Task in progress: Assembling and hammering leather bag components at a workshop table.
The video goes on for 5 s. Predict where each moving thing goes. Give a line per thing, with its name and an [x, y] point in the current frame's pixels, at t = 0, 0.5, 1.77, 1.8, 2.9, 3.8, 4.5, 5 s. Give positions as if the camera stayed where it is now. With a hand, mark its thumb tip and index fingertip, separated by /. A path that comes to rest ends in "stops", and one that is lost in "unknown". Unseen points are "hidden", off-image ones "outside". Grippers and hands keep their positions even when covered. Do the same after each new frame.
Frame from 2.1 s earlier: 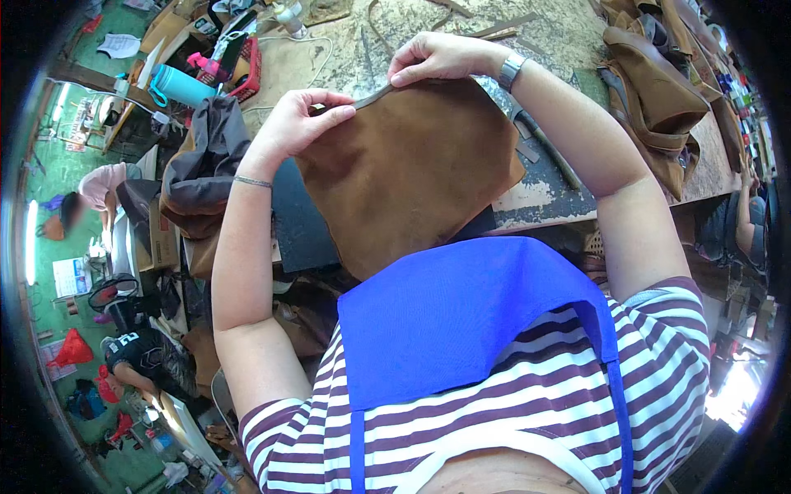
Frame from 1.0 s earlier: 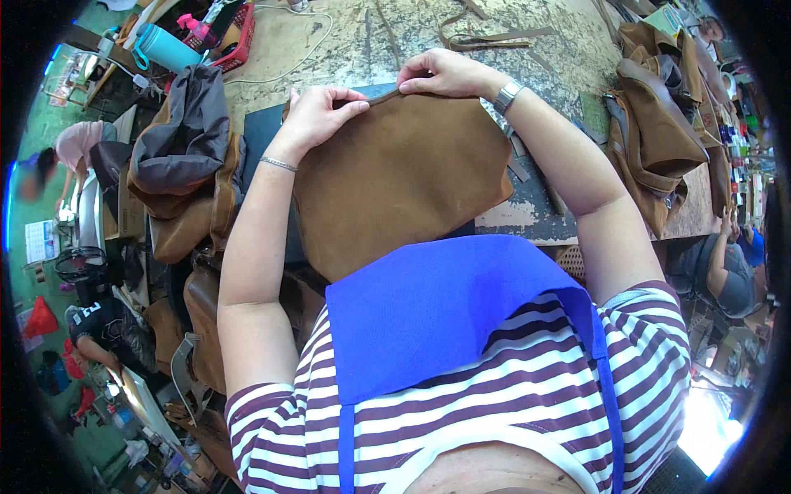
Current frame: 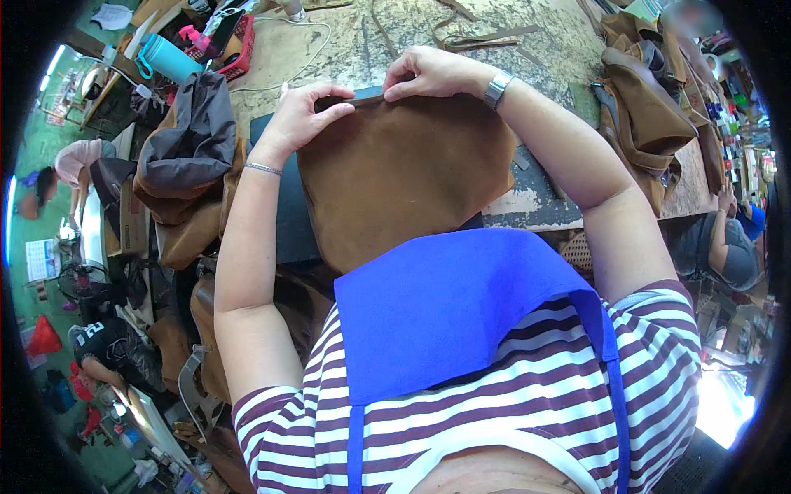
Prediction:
brown leather bag: [403, 175] [399, 175] [428, 156] [428, 156] [432, 159] [446, 163] [450, 158] [469, 150]
left hand: [350, 106]/[350, 97] [348, 108]/[345, 108] [349, 167]/[345, 165] [350, 168]/[346, 165] [355, 181]/[353, 177] [367, 183]/[364, 174] [368, 156]/[366, 139] [413, 152]/[414, 139]
right hand: [389, 98]/[388, 94] [378, 103]/[376, 97] [366, 137]/[363, 131] [366, 139]/[363, 134] [365, 153]/[366, 152] [383, 148]/[384, 146] [401, 134]/[403, 130] [447, 122]/[447, 118]

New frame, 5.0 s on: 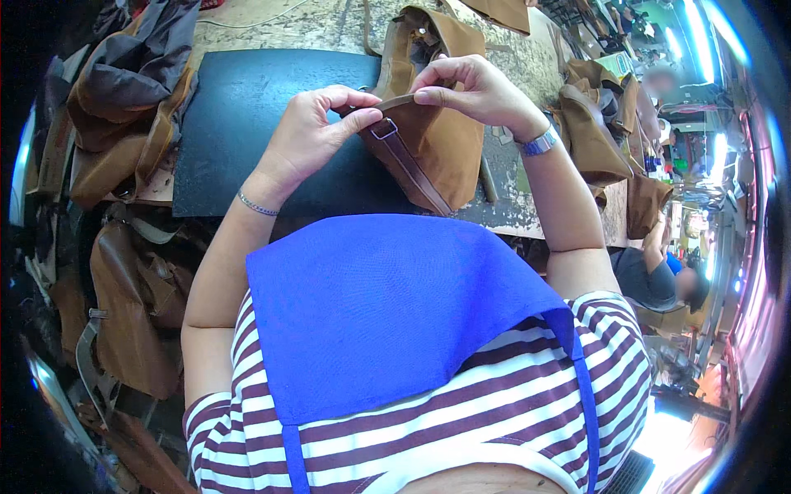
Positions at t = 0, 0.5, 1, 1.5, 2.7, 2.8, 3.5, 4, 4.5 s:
brown leather bag: [429, 130] [443, 139] [454, 118] [458, 118] [349, 96] [347, 100] [353, 96] stops
left hand: [374, 118]/[375, 106] [412, 121]/[406, 109] [430, 123]/[430, 108] [439, 125]/[441, 108] [345, 75]/[337, 63] [340, 76]/[333, 66] [341, 99]/[344, 82] [352, 85]/[350, 69] [355, 108]/[360, 92]
right hand: [417, 97]/[415, 95] [433, 116]/[430, 108] [472, 115]/[466, 113] [467, 122]/[463, 110] [372, 70]/[362, 69] [377, 63]/[358, 63] [388, 98]/[379, 87] [396, 84]/[384, 78] [419, 106]/[414, 96]

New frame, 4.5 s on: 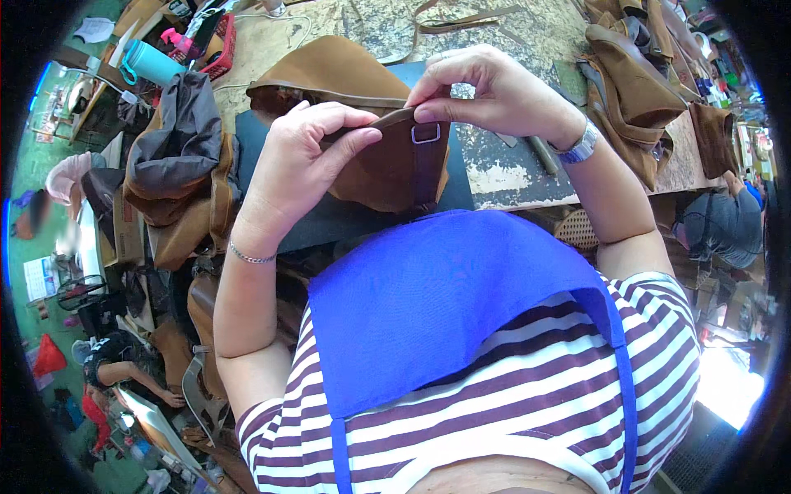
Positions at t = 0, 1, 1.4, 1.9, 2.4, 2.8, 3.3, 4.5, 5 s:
brown leather bag: [365, 126] [384, 124] [382, 123] [346, 153] [353, 148] [357, 155] stops
left hand: [368, 138]/[369, 121] [394, 108]/[391, 98] [377, 106]/[370, 81] [331, 119]/[330, 114] [365, 109]/[355, 100] [384, 116]/[367, 94] [382, 118]/[363, 92] [367, 120]/[364, 120] [365, 128]/[357, 120]
right hand: [423, 117]/[417, 107] [442, 95]/[438, 92] [431, 78]/[430, 80] [391, 82]/[386, 98] [393, 90]/[380, 83] [390, 101]/[387, 91] [371, 91]/[366, 84] [390, 99]/[389, 99] [399, 92]/[402, 96]

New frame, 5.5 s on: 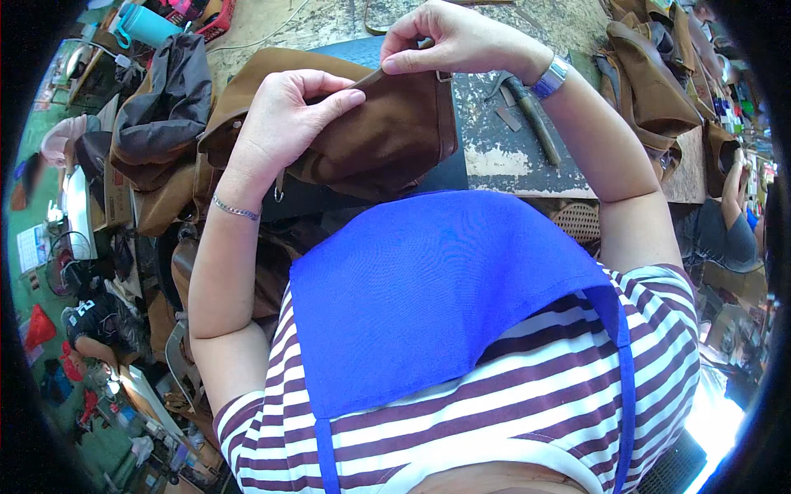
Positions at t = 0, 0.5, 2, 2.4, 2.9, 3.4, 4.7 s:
brown leather bag: [349, 126] [352, 118] [354, 111] [358, 110] [360, 101] [365, 88] [383, 137]
left hand: [358, 96]/[353, 91] [343, 90]/[339, 77] [333, 69]/[333, 59] [348, 81]/[345, 76] [360, 61]/[352, 44] [324, 48]/[320, 28] [339, 83]/[335, 64]
right hand: [388, 70]/[390, 71] [393, 53]/[394, 56] [384, 52]/[389, 51] [394, 57]/[397, 54] [388, 51]/[392, 45] [409, 25]/[410, 26] [389, 74]/[382, 72]

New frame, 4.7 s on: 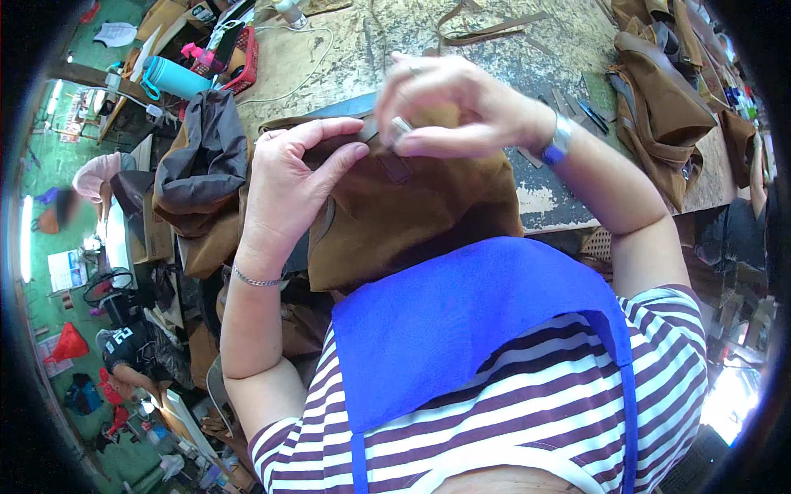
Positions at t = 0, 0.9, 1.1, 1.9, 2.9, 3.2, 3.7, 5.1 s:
brown leather bag: [408, 198] [413, 204] [413, 203] [412, 194] [413, 183] [413, 162] [421, 167] [420, 166]
left hand: [364, 149]/[358, 129] [386, 178]/[378, 164] [386, 168]/[379, 158] [372, 144]/[369, 126] [348, 122]/[343, 110] [336, 122]/[335, 111] [342, 131]/[339, 125] [357, 120]/[354, 113]
right hand: [406, 142]/[400, 138] [428, 151]/[423, 142] [423, 147]/[422, 139] [426, 119]/[426, 112] [390, 102]/[392, 98] [384, 84]/[390, 81] [383, 104]/[379, 98] [391, 112]/[391, 104]

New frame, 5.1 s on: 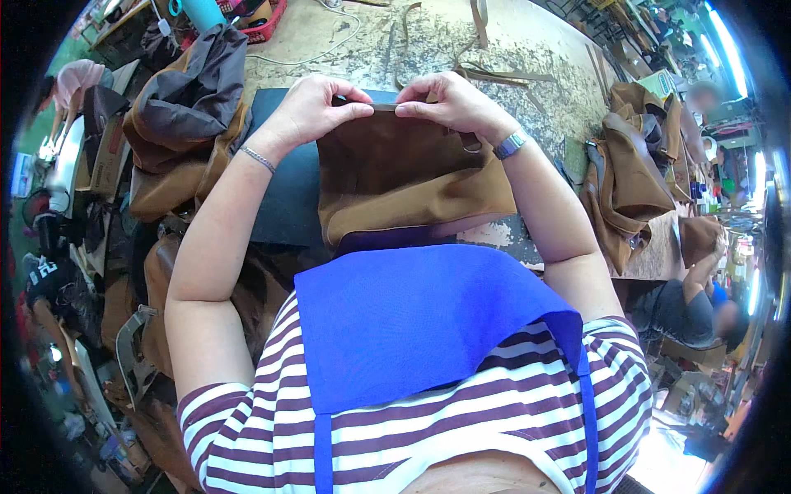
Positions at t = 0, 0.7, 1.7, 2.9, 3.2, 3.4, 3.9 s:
brown leather bag: [408, 173] [404, 175] [378, 181] [399, 169] stops
left hand: [366, 110]/[364, 103] [374, 111]/[369, 108] [304, 142]/[301, 136] [340, 116]/[342, 108] [345, 118]/[341, 112] [344, 119]/[339, 115] [331, 108]/[336, 99]
right hand: [401, 114]/[400, 108] [390, 111]/[389, 104] [328, 130]/[323, 119] [386, 117]/[386, 111] [379, 121]/[378, 113] [368, 122]/[368, 116] [376, 114]/[376, 111]

